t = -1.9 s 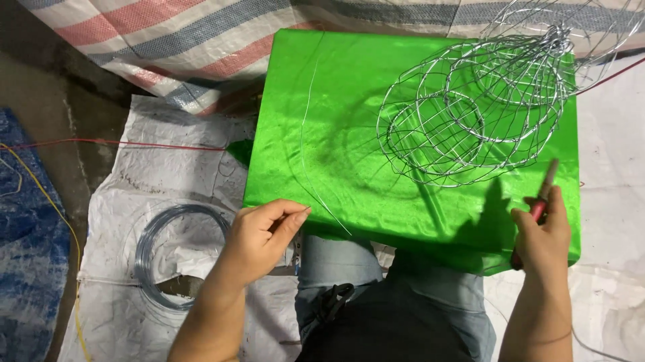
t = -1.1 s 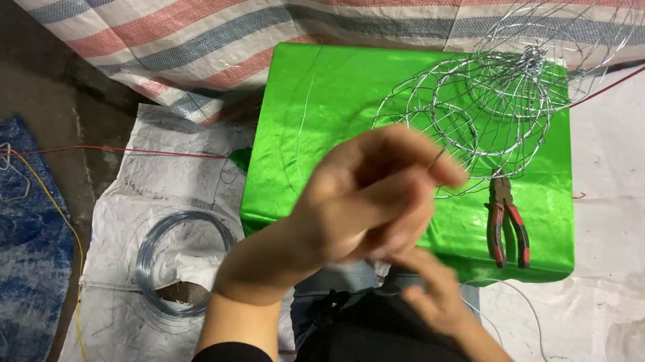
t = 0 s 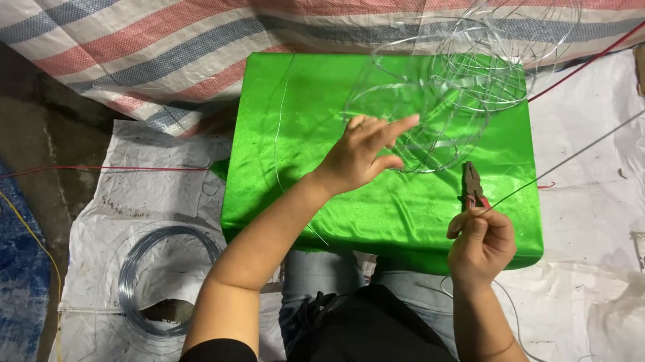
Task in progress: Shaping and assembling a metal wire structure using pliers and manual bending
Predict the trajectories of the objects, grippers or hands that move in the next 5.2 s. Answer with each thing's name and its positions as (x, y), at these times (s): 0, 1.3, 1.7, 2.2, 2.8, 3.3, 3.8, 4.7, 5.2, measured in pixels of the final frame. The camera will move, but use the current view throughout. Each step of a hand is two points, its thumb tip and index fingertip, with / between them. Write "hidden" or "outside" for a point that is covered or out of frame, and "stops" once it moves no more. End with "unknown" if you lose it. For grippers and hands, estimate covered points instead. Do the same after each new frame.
conical wire cage: (418, 106) (392, 153) (387, 156) (388, 162) (376, 180) (376, 176) (377, 181) (374, 174) (375, 155)
straight piece of silver wire: (559, 163) (452, 99) (428, 119) (440, 122) (434, 128) (445, 127) (460, 128) (461, 123) (413, 99)
left hand: (405, 165)/(413, 119) (400, 224)/(389, 202) (403, 244)/(404, 215) (382, 257)/(390, 220) (385, 186)/(404, 167) (390, 187)/(384, 161) (375, 180)/(382, 166) (400, 247)/(374, 230) (388, 190)/(387, 170)
right hand: (479, 218)/(473, 213) (440, 180)/(443, 167) (426, 196)/(431, 176) (442, 198)/(450, 170) (422, 234)/(425, 221) (427, 228)/(433, 216) (436, 225)/(443, 211) (431, 220)/(442, 209) (419, 180)/(426, 166)

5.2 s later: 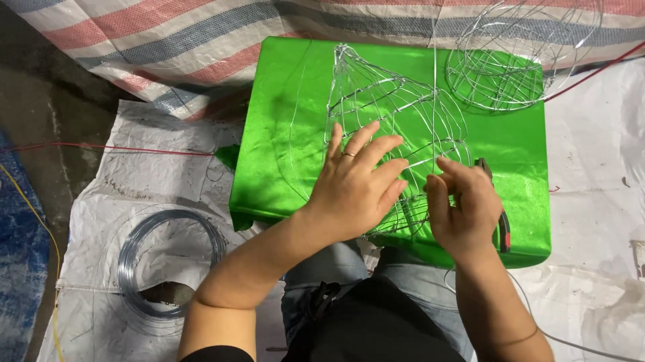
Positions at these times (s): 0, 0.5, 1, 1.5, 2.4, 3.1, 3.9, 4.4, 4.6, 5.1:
straight piece of silver wire: (434, 90) (400, 88) (404, 110) (397, 114) (391, 117) (386, 119) (363, 69) (324, 82) (327, 91) (321, 89)
left hand: (403, 183)/(403, 162) (420, 208)/(405, 177) (439, 234)/(409, 198) (420, 214)/(422, 165) (403, 179)/(421, 161) (415, 182)/(420, 170) (396, 133)/(401, 127) (390, 174)/(375, 174) (388, 173)/(373, 172) (385, 167)/(367, 160)
right hand: (435, 175)/(444, 161) (417, 171)/(426, 151) (425, 191)/(434, 157) (425, 183)/(441, 162) (417, 241)/(418, 230) (407, 227)/(408, 223) (396, 189)/(394, 183) (394, 195)/(387, 182) (391, 195)/(385, 186) (376, 190)/(375, 173)

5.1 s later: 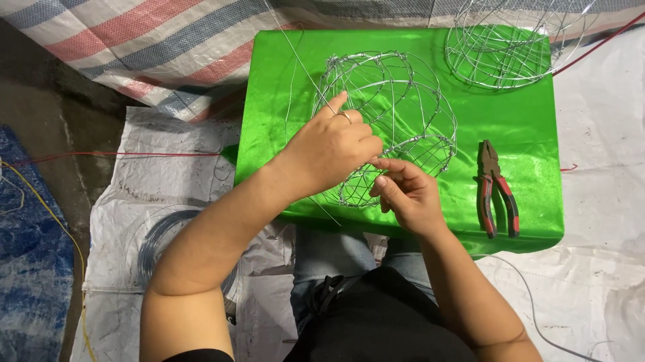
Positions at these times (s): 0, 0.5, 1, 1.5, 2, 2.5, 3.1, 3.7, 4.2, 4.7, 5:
straight piece of silver wire: (310, 78) (306, 106) (380, 77) (337, 61) (320, 64) (308, 70) (299, 87) (289, 92) (291, 111) (294, 100) (297, 106)
left hand: (381, 154)/(363, 148) (366, 136)/(354, 146) (387, 161)/(364, 152) (372, 152)/(363, 153) (364, 151)/(364, 154) (363, 143)/(361, 156) (371, 163)/(364, 167) (367, 152)/(361, 164) (378, 157)/(372, 158) (377, 133)/(376, 136) (378, 136)/(379, 134)
right hand: (375, 178)/(373, 161) (367, 177)/(373, 160) (371, 172)/(384, 163) (375, 174)/(384, 167) (370, 173)/(376, 169) (370, 177)/(374, 170) (369, 180)/(374, 173) (370, 181)/(374, 174) (373, 179)/(381, 171) (469, 168)/(484, 153) (474, 203)/(516, 181)

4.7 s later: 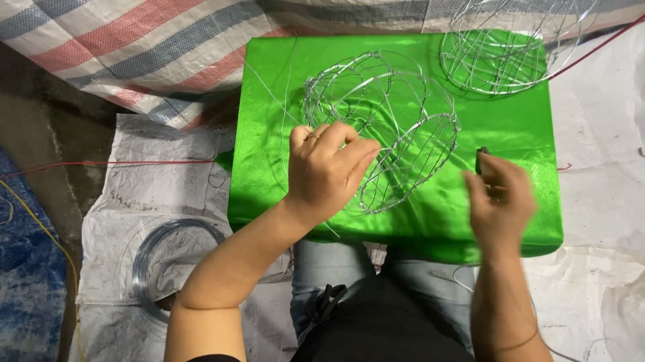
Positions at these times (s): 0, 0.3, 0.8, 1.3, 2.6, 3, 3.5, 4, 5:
red-handled pliers: (488, 181) (493, 191) (442, 238) (413, 239) (413, 264) (420, 285) (490, 188) (486, 188) (480, 190)
straight piece of silver wire: (287, 113) (290, 119) (291, 116) (291, 129) (310, 104) (350, 99) (280, 99) (318, 69) (296, 62)
left hand: (374, 144)/(373, 148) (375, 148)/(376, 146) (386, 163)/(389, 161) (394, 182)/(396, 177) (402, 228)/(403, 229) (414, 254)/(418, 245) (353, 180)/(375, 177) (367, 151)/(361, 159) (354, 154)/(349, 152)
right hand: (467, 174)/(482, 159) (472, 206)/(513, 184) (430, 253)/(408, 244) (398, 255)/(390, 212) (410, 281)/(392, 268) (428, 312)/(406, 304) (472, 202)/(479, 178) (469, 204)/(474, 180) (465, 207)/(468, 182)

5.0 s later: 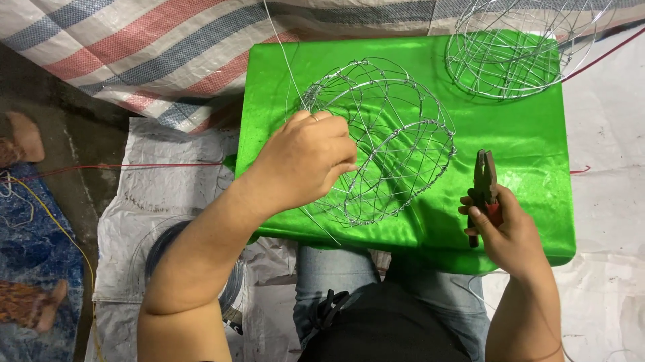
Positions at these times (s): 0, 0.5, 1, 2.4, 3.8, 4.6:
red-handled pliers: (484, 199) (483, 182) (422, 156) (394, 222) (415, 208) (447, 174)
conical wire cage: (378, 139) (366, 145) (353, 146) (357, 149) (360, 148) (374, 156)
straight piece of silver wire: (290, 72) (274, 71) (287, 64) hidden (221, 225) (374, 55)
left hand: (351, 162)/(345, 161) (334, 155)/(329, 151) (322, 150)/(314, 155) (304, 228)/(306, 217) (325, 186)/(322, 197) (379, 152)/(378, 156)
right hand: (472, 212)/(476, 187) (468, 199)/(476, 169) (423, 175)/(417, 141) (404, 223)/(397, 204) (421, 218)/(417, 191) (450, 199)/(441, 163)

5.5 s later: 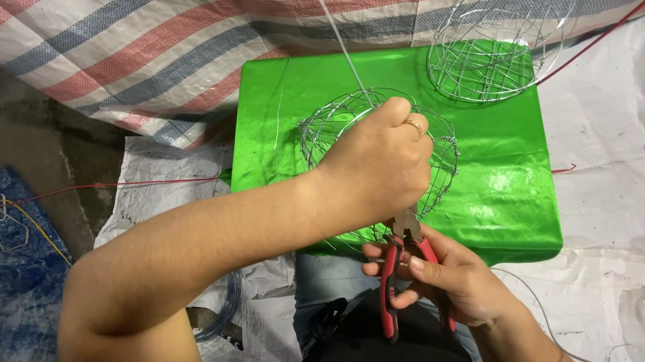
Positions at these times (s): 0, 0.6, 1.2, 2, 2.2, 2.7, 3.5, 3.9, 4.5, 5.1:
red-handled pliers: (411, 256) (420, 265) (426, 269) (419, 273) (419, 275) (419, 274) (419, 268) (419, 266) (424, 266) (450, 272)
conical wire cage: (380, 159) (384, 166) (383, 165) (391, 163) (392, 163) (390, 163) (387, 166) stops
straight piece of silver wire: (353, 68) (363, 73) (324, 118) (317, 140) (317, 136) (317, 137) (302, 137) (306, 135) (294, 138) (288, 159)
left hand: (410, 161)/(400, 166) (419, 176)/(410, 178) (426, 189)/(421, 193) (421, 198)/(414, 202) (424, 197)/(416, 202) (426, 196)/(418, 202) (420, 191)/(416, 194) (419, 185)/(412, 190) (422, 179)/(418, 184) (414, 180)/(410, 185)
right hand: (410, 261)/(384, 227) (418, 278)/(399, 240) (427, 282)/(405, 243) (418, 279)/(397, 242) (418, 281)/(399, 242) (416, 279)/(399, 255) (415, 276)/(398, 243) (417, 281)/(401, 249) (423, 271)/(404, 244) (447, 284)/(425, 250)

